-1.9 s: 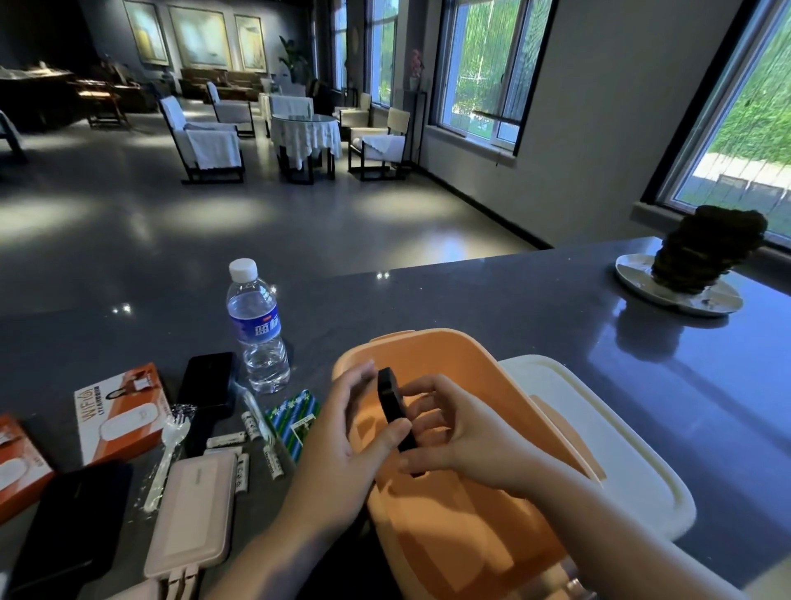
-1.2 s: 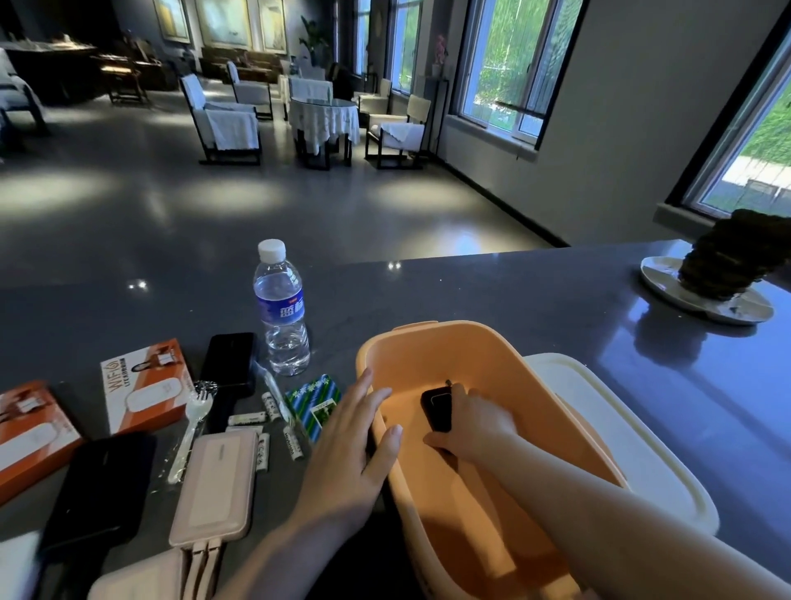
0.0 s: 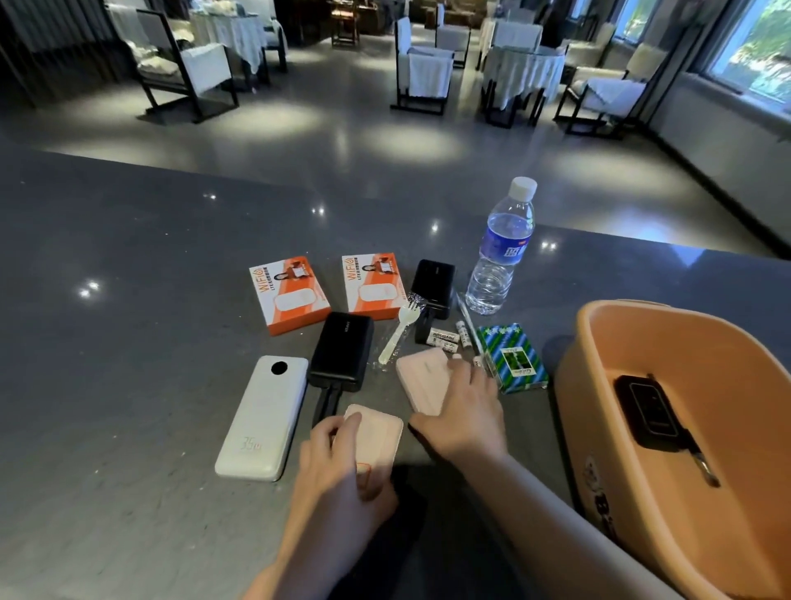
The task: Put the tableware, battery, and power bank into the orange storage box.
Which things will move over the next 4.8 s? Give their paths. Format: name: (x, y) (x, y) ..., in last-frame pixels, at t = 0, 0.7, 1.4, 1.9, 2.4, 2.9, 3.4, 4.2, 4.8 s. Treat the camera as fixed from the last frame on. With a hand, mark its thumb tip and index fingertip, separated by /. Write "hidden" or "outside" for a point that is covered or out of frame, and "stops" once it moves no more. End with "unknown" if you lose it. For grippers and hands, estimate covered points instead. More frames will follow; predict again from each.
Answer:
pink power bank with cables: (429, 382) (461, 370) (617, 391) (593, 386) (628, 391) (704, 403) (704, 403) hidden hidden
pink power bank with red sticker: (370, 448) (387, 428) (506, 375) (504, 376) (592, 333) (635, 314) (732, 321) (617, 399) (617, 399)
left hand: (394, 485)/(364, 410) (417, 467)/(395, 381) (545, 414)/(536, 325) (544, 415)/(530, 324) (631, 381)/(619, 276) (652, 370)/(637, 302) (661, 357)/(663, 311) (639, 419)/(626, 345) (637, 420)/(624, 348)
right hand: (414, 411)/(451, 363) (441, 390)/(480, 342) (607, 385)/(647, 378) (572, 404)/(621, 366) (636, 302)/(642, 288) (695, 299)/(690, 286) (711, 303)/(779, 270) (643, 367)/(638, 368) (658, 417)/(638, 381)

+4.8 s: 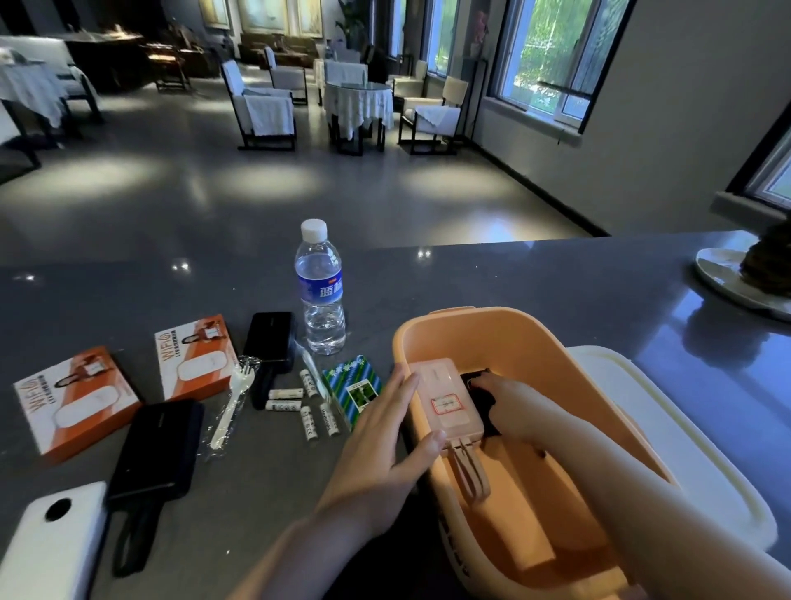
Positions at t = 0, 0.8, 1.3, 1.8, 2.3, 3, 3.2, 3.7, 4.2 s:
white battery: (308, 423) (308, 423) (305, 461) (278, 496) (291, 493) (464, 382) (487, 371) (472, 384) (502, 374)
white battery: (330, 418) (326, 418) (331, 465) (327, 486) (326, 498) (518, 386) (517, 388) (515, 394) (514, 399)
left hand: (442, 434)/(422, 366) (305, 439)/(300, 393) (309, 477)/(313, 437) (285, 521)/(289, 470) (280, 535)/(289, 485) (471, 404)/(472, 366) (496, 386)/(495, 355) (475, 394)/(481, 367) (511, 383)/(503, 363)
right hand: (484, 411)/(466, 381) (327, 427)/(319, 394) (320, 487)/(320, 444) (324, 486)/(312, 458) (320, 498)/(333, 471) (498, 402)/(505, 367) (498, 392)/(490, 363) (498, 380)/(480, 366) (541, 343)/(539, 318)

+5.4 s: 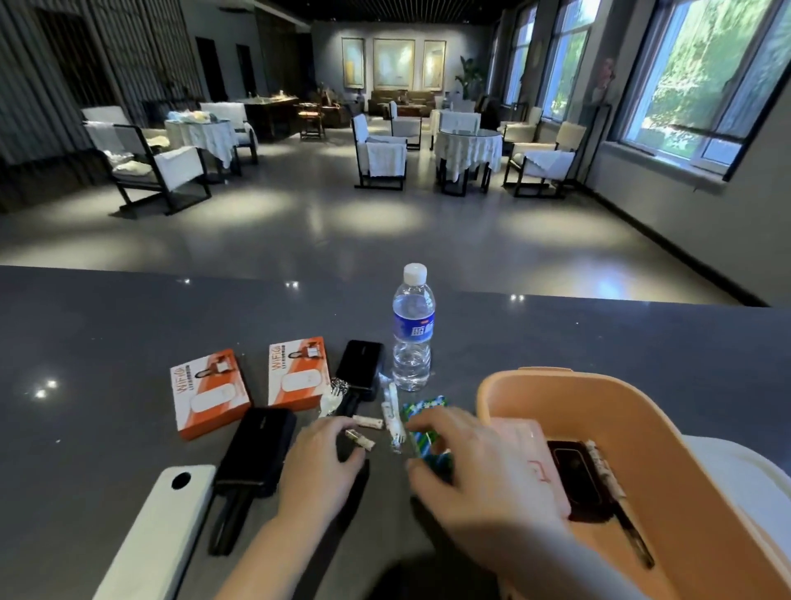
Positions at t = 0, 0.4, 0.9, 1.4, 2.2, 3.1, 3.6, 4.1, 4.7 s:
white battery: (367, 422) (372, 423) (368, 451) (380, 527) (376, 487) (558, 436) (573, 436) (588, 446) hidden
white battery: (360, 439) (364, 442) (364, 460) (390, 537) (387, 513) hidden hidden hidden hidden
left hand: (365, 447)/(361, 423) (369, 440)/(373, 403) (369, 456)/(371, 435) (375, 543)/(380, 507) (385, 526)/(384, 475) (569, 455)/(568, 413) (585, 465)/(585, 417) (546, 436)/(548, 412) (480, 443)/(467, 403)
right hand: (407, 458)/(397, 420) (352, 509)/(345, 460) (378, 535)/(371, 501) (373, 573)/(381, 505) (366, 539)/(384, 478) (588, 451)/(578, 445) (569, 434)/(583, 441) (587, 453)/(596, 448) (556, 423)/(560, 405)

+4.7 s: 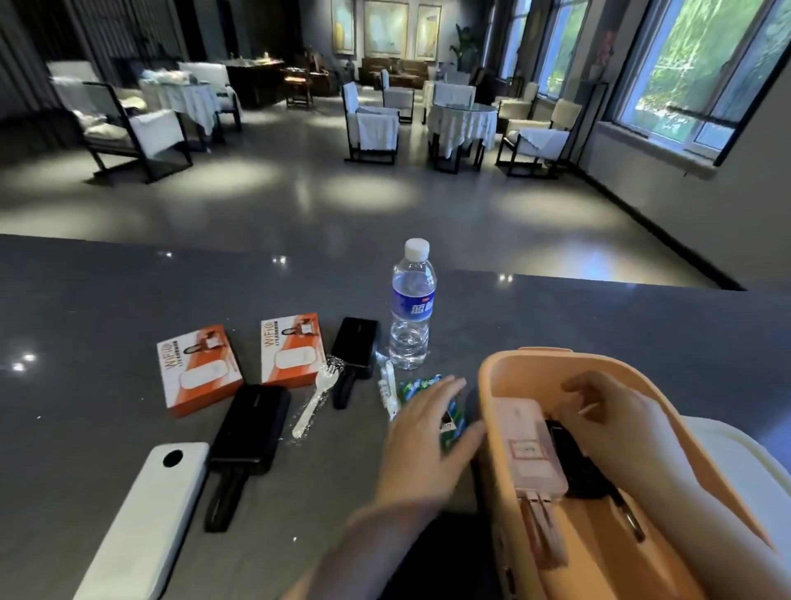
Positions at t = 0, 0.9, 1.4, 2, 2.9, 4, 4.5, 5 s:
white battery: (369, 395) (369, 395) (369, 395) (369, 395) (369, 395) (369, 395) (358, 408) (419, 391)
wrapped white plastic fork: (315, 398) (317, 395) (410, 378) (574, 388) (607, 439) (564, 450) (564, 450) hidden
wrapped white plastic fork: (389, 386) (388, 391) (468, 396) (592, 424) (587, 481) (587, 481) (587, 481) hidden
green and blue striped box: (435, 406) (435, 406) (435, 406) (435, 406) (435, 406) (433, 396) (424, 414) (510, 388)
left hand: (483, 423)/(469, 382) (316, 416)/(303, 407) (405, 399)/(389, 412) (564, 408)/(543, 419) (548, 416)/(551, 411) (365, 414)/(368, 374) (377, 428)/(372, 392) (431, 415)/(415, 374)
right hand: (558, 403)/(562, 386) (393, 408)/(394, 404) (476, 428)/(480, 424) (615, 428)/(618, 415) (616, 426)/(622, 434) (392, 422)/(412, 382) (405, 426)/(434, 402) (472, 403)/(522, 356)

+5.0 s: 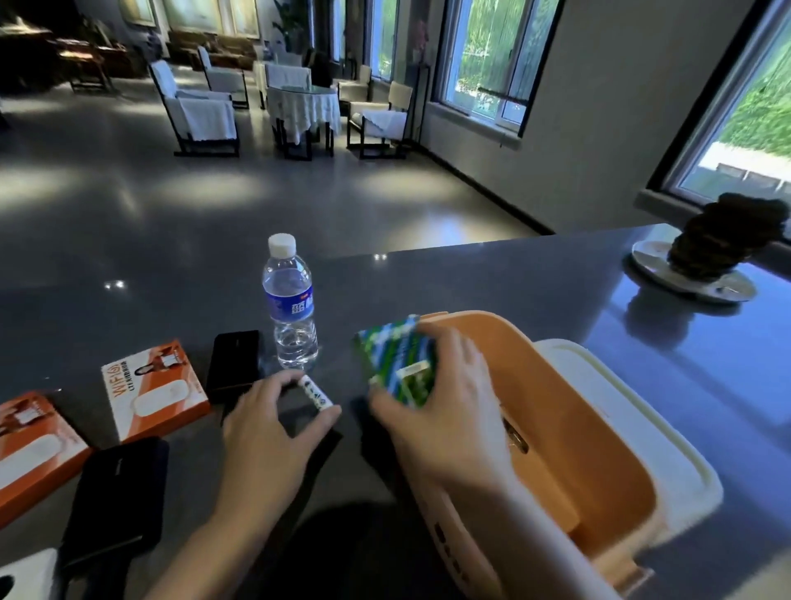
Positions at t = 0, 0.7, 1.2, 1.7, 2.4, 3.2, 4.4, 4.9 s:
white battery: (315, 393) (422, 368) (495, 366) hidden hidden hidden hidden hidden
green and blue striped box: (402, 362) (448, 397) (453, 398) (429, 387) stops
orange and white WiFi box: (153, 390) (153, 390) (153, 390) (153, 390) (153, 390) (141, 385) (363, 363) (527, 482)
orange and white WiFi box: (33, 454) (33, 454) (33, 454) (33, 454) (33, 454) (49, 439) (259, 371) (369, 362)
left hand: (335, 411)/(309, 376) (442, 388)/(420, 340) (480, 406)/(459, 342) (467, 408)/(445, 364) (351, 436)/(351, 413) (60, 438)/outside (339, 405)/(288, 341) (458, 396)/(417, 328)
right hand: (370, 388)/(406, 330) (446, 341)/(444, 348) (493, 361)/(502, 365) (468, 366)/(466, 371) (404, 385)/(399, 366) (117, 424)/(157, 371) (339, 426)/(381, 324) (585, 525)/(508, 445)

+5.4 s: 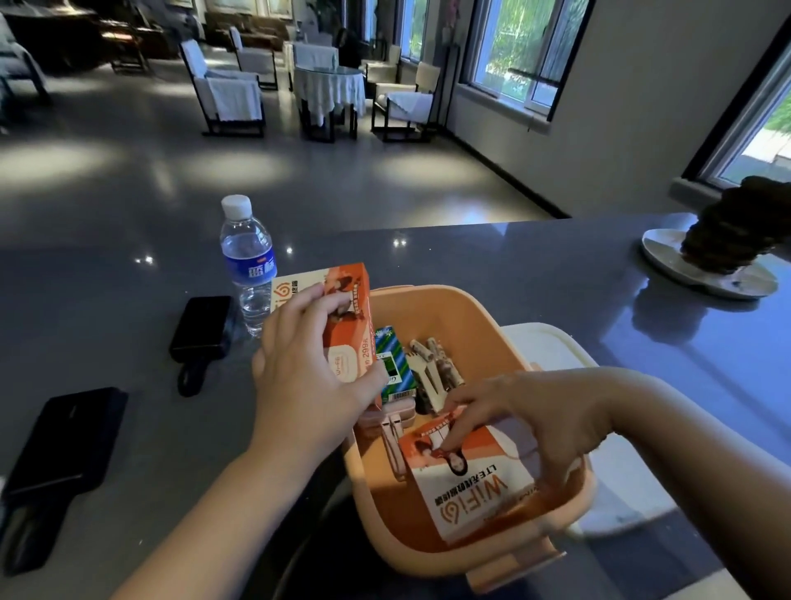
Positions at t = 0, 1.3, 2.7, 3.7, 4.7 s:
orange and white WiFi box: (470, 473) (439, 475) (453, 482) hidden hidden
orange and white WiFi box: (324, 332) (368, 340) (450, 383) (456, 485) hidden
left hand: (385, 363)/(350, 294) (432, 381)/(405, 306) (418, 363)/(421, 344) (376, 365)/(384, 353) outside
right hand: (524, 487)/(441, 468) (480, 499)/(449, 410) (442, 444)/(464, 314) (430, 461)/(421, 435) (98, 553)/(65, 528)

